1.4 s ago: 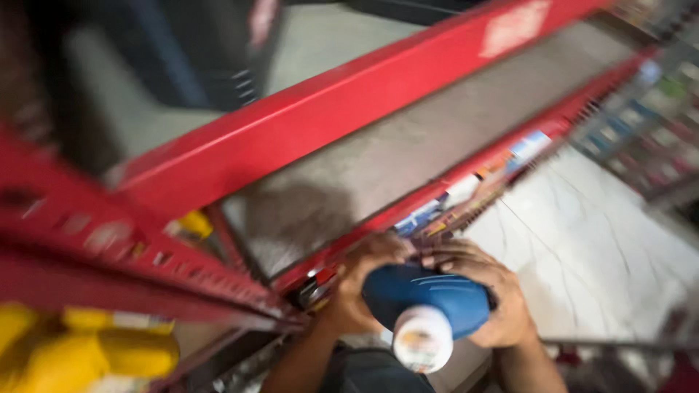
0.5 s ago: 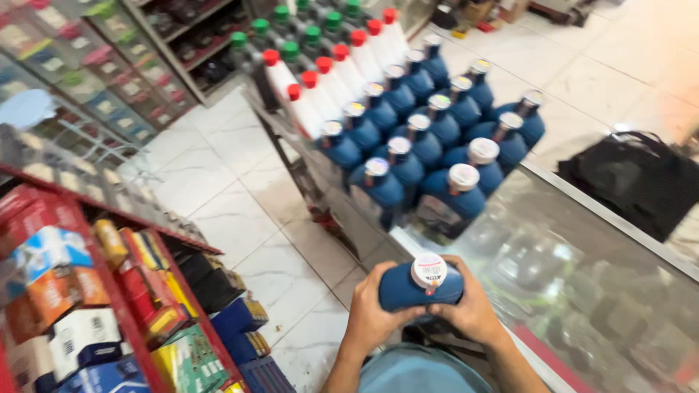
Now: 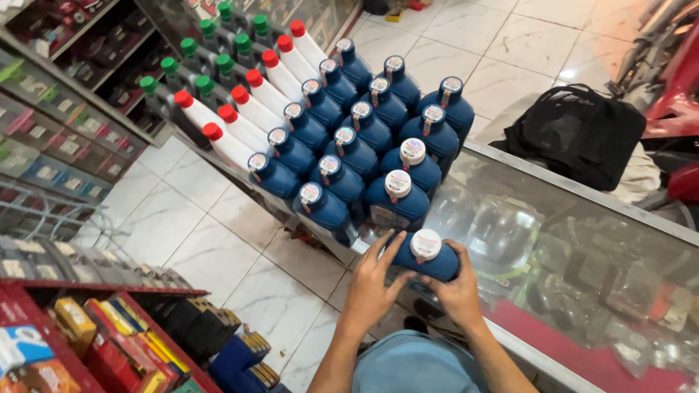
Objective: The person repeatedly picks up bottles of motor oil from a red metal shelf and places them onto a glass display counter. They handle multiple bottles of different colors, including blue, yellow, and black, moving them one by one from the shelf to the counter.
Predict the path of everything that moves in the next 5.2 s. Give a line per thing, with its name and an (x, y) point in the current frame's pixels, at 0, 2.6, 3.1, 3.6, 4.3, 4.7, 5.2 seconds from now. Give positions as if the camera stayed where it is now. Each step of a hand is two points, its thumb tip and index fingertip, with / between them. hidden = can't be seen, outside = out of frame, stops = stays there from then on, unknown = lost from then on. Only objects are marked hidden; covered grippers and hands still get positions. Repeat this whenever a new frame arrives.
left hand: (414, 275)/(403, 232) outside outside outside outside outside outside

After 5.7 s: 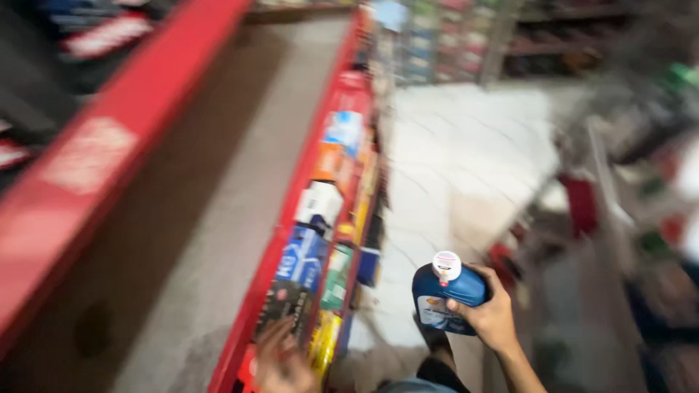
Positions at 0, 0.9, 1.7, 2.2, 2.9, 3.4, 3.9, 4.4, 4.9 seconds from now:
blue oil bottle with white cap: (448, 297) outside outside outside stops
left hand: (291, 334)/(288, 320) outside outside outside outside outside outside outside outside
right hand: (447, 303)/(467, 270) outside outside unknown

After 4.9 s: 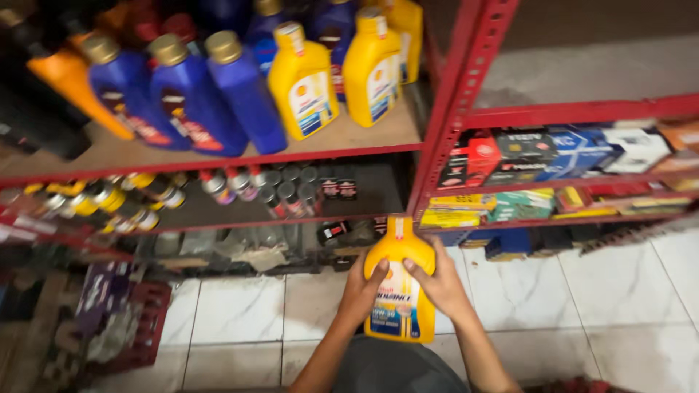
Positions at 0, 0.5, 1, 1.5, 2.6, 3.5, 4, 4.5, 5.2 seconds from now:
yellow Shell Advance oil bottle: (399, 284) (400, 298) (389, 321) outside outside outside outside stops
left hand: (385, 261)/(385, 253) (394, 271)/(403, 263) (399, 291)/(404, 293) outside outside outside outside (416, 314)/(428, 313) (383, 87)/(350, 59)
right hand: (405, 261)/(415, 237) (414, 281)/(433, 265) (412, 313)/(423, 309) outside outside outside outside (496, 385)/outside (388, 128)/(394, 105)

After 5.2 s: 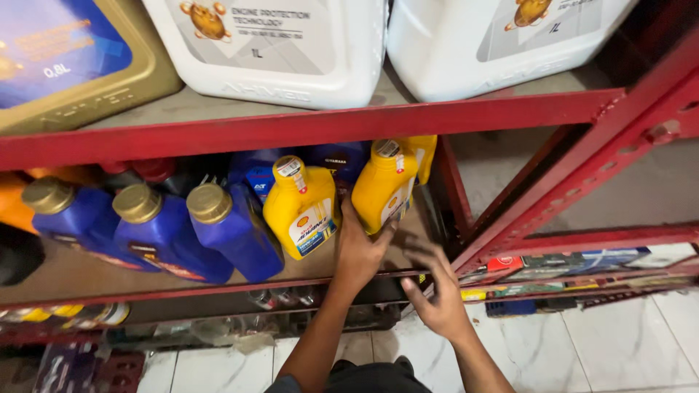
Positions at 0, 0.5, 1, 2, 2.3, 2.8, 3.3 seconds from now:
yellow Shell Advance oil bottle: (384, 188) (388, 190) (400, 207) (448, 360) outside outside outside
left hand: (393, 223)/(352, 191) (401, 217)/(369, 198) (390, 232)/(365, 206) (432, 376)/(438, 341) outside outside outside
right hand: (404, 277)/(408, 249) (398, 229)/(420, 190) (399, 242)/(435, 198) (454, 392)/(494, 361) outside outside outside

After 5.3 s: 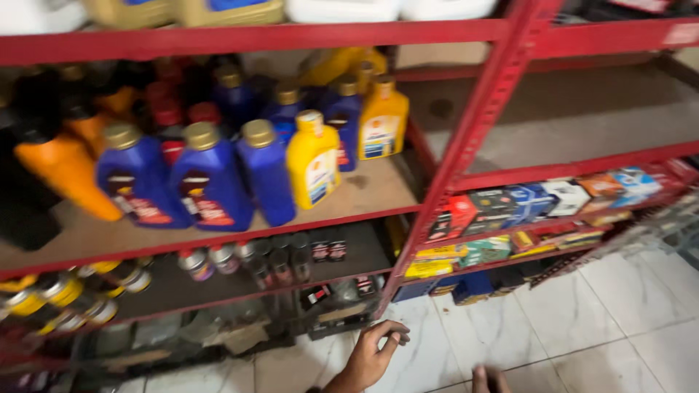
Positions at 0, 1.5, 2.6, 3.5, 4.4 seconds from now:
yellow Shell Advance oil bottle: (313, 162) (311, 143) (384, 308) outside outside
left hand: (397, 334)/(402, 333) (304, 296)/(301, 287) (361, 297)/(378, 291) outside outside
right hand: (467, 356)/(468, 356) (296, 169)/(337, 127) (398, 298)/(400, 291) outside outside

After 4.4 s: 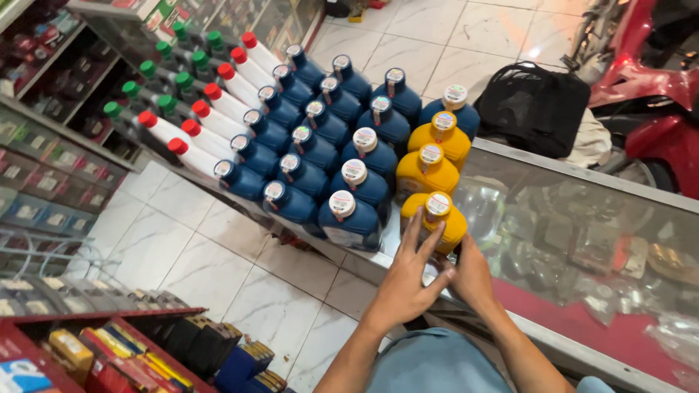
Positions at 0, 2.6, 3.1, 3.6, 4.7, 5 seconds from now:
left hand: (453, 273)/(439, 218) outside outside outside outside outside

